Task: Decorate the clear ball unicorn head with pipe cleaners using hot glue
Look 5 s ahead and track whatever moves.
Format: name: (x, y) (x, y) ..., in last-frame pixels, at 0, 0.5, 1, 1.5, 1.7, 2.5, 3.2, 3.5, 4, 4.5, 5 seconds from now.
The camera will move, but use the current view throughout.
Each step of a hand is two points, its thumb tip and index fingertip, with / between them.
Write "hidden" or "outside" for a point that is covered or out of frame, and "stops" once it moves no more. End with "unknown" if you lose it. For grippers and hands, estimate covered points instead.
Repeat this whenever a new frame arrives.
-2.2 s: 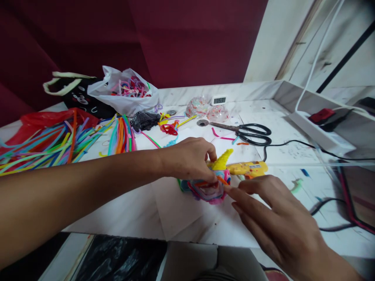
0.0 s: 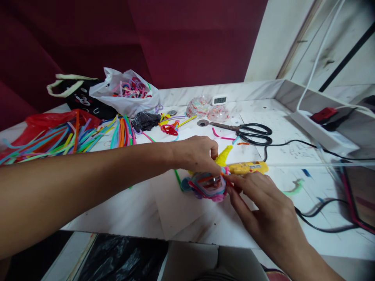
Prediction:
long orange pipe cleaner: (225, 176) (225, 177) (222, 177) (221, 177) (221, 181) (218, 183) (220, 183) (219, 184) (216, 186) (211, 190) (210, 233)
right hand: (231, 191)/(227, 180) (228, 183)/(228, 186) (224, 184)/(222, 184) (219, 185)/(219, 184) (220, 193)/(219, 185) (223, 198)/(216, 194) (220, 201)/(218, 190) (218, 199)/(218, 189) (213, 200)/(214, 189) (209, 205)/(209, 192) (244, 203)/(241, 189)

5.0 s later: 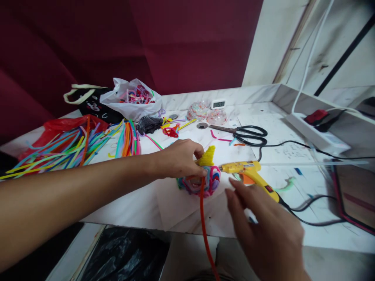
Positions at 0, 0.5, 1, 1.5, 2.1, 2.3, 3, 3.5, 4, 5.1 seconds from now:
yellow hot glue gun: (248, 169) (249, 169) (252, 162) (258, 164) (268, 167) (267, 169) (264, 179) (262, 185) (263, 188) (265, 183)
right hand: (230, 193)/(229, 182) (254, 183)/(258, 180) (263, 181)/(267, 179) unknown

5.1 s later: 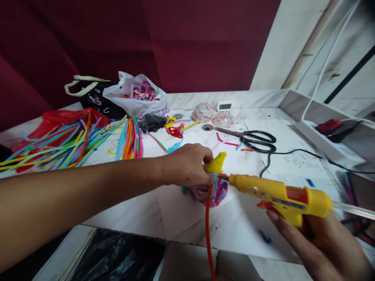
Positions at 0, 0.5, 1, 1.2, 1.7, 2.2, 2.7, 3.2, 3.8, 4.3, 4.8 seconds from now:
yellow hot glue gun: (285, 197) (280, 178) (273, 178) (270, 178) stops
left hand: (213, 184)/(210, 170) (211, 183)/(209, 168) (215, 182)/(211, 169) (215, 182)/(212, 169) (219, 181)/(214, 169) (217, 181)/(214, 173) (217, 180)/(216, 169) (218, 181)/(213, 178) (219, 184)/(218, 169) (221, 184)/(219, 171) (222, 184)/(220, 171)
right hand: (271, 215)/(273, 196) (281, 202)/(281, 191) unknown

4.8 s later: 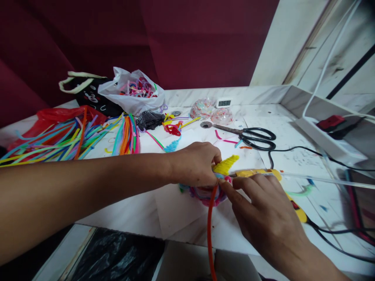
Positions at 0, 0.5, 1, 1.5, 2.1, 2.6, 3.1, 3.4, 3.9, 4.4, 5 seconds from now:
pipe cleaner unicorn head ball: (213, 188) (215, 186) (217, 187) (216, 182) (209, 173) (211, 172) (212, 171) stops
long orange pipe cleaner: (209, 229) (209, 226) (209, 225) (210, 218) (209, 207) (215, 203) (215, 202) (215, 203) (215, 202) (216, 198) (216, 199)
left hand: (220, 183)/(218, 170) (220, 181)/(219, 164) (216, 180)/(219, 182) (219, 185)/(220, 182) (208, 191)/(220, 179) (213, 198)/(221, 180) (214, 198)/(222, 181) (215, 193)/(222, 179) (214, 194)/(223, 178) (215, 192)/(223, 177) (213, 191)/(223, 175)
right hand: (234, 196)/(221, 185) (235, 194)/(221, 184) (233, 194)/(221, 184) (231, 191)/(222, 182) (230, 188)/(219, 179) (232, 189)/(221, 177) (232, 189)/(221, 175) stops

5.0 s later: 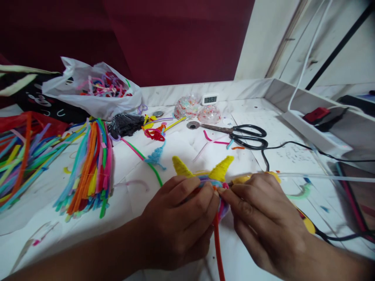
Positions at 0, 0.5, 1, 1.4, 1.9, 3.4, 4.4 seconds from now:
long orange pipe cleaner: (217, 237) (215, 248) (213, 251) (209, 247) (207, 246) (192, 249) (201, 245)
left hand: (211, 224)/(221, 199) (205, 219)/(220, 199) (203, 220)/(221, 202) (203, 222)/(222, 204) (203, 224)/(219, 206) stops
right hand: (234, 215)/(219, 195) (234, 213)/(218, 191) (227, 213)/(219, 194) (226, 211)/(219, 193) (226, 211)/(217, 195) (226, 213)/(217, 197) (230, 211)/(222, 198)

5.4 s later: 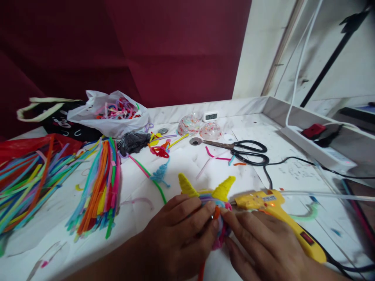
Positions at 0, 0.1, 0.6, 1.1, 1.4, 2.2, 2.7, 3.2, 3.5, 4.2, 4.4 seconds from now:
long orange pipe cleaner: (202, 271) (201, 270) (203, 276) (201, 280) (201, 280) (200, 279) (195, 276) (197, 274) stops
right hand: (234, 234)/(222, 217) (235, 233)/(222, 216) (239, 241)/(224, 225) (239, 243)/(224, 223) (237, 242)/(222, 219) (235, 245)/(220, 218) (236, 245)/(223, 217) (235, 245)/(224, 215) (232, 244)/(222, 213) (234, 243)/(224, 214) (235, 242)/(224, 214)

